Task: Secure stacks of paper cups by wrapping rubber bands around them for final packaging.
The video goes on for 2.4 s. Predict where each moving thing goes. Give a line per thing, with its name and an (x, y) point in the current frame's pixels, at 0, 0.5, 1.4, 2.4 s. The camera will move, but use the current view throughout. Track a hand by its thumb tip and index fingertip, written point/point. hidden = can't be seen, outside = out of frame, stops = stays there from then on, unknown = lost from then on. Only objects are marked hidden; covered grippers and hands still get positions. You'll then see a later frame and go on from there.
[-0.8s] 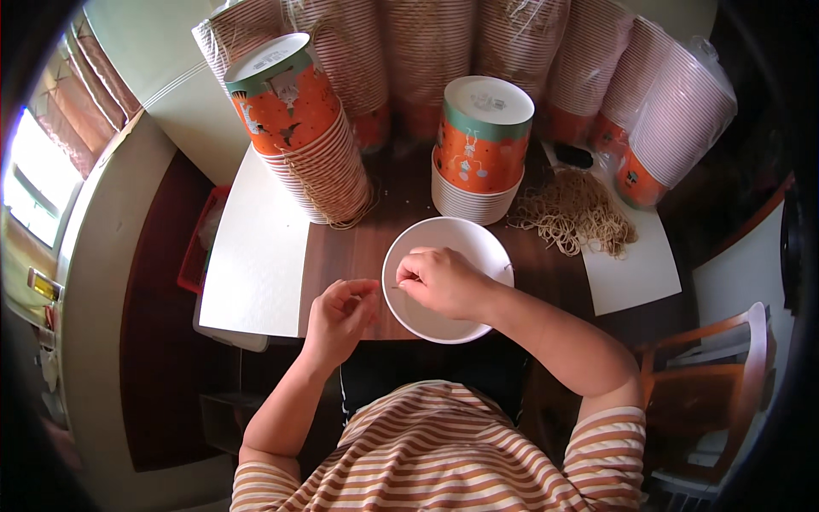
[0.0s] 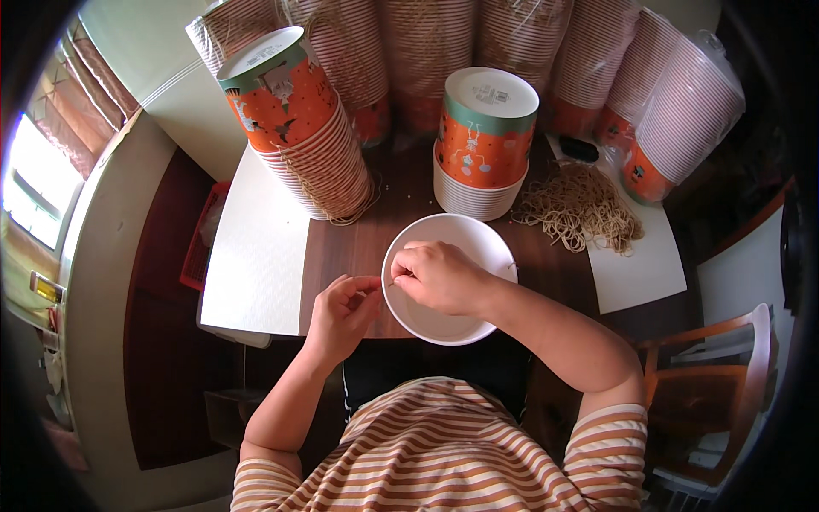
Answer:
thin tan string: (392, 284) (403, 297) (428, 324) (445, 295)
left hand: (377, 296)/(380, 286) (381, 295)/(381, 285) (392, 341)/(400, 346) (399, 331)/(404, 329)
right hand: (400, 277)/(403, 276) (396, 280)/(398, 277) (448, 329)/(442, 312) (435, 339)/(427, 331)

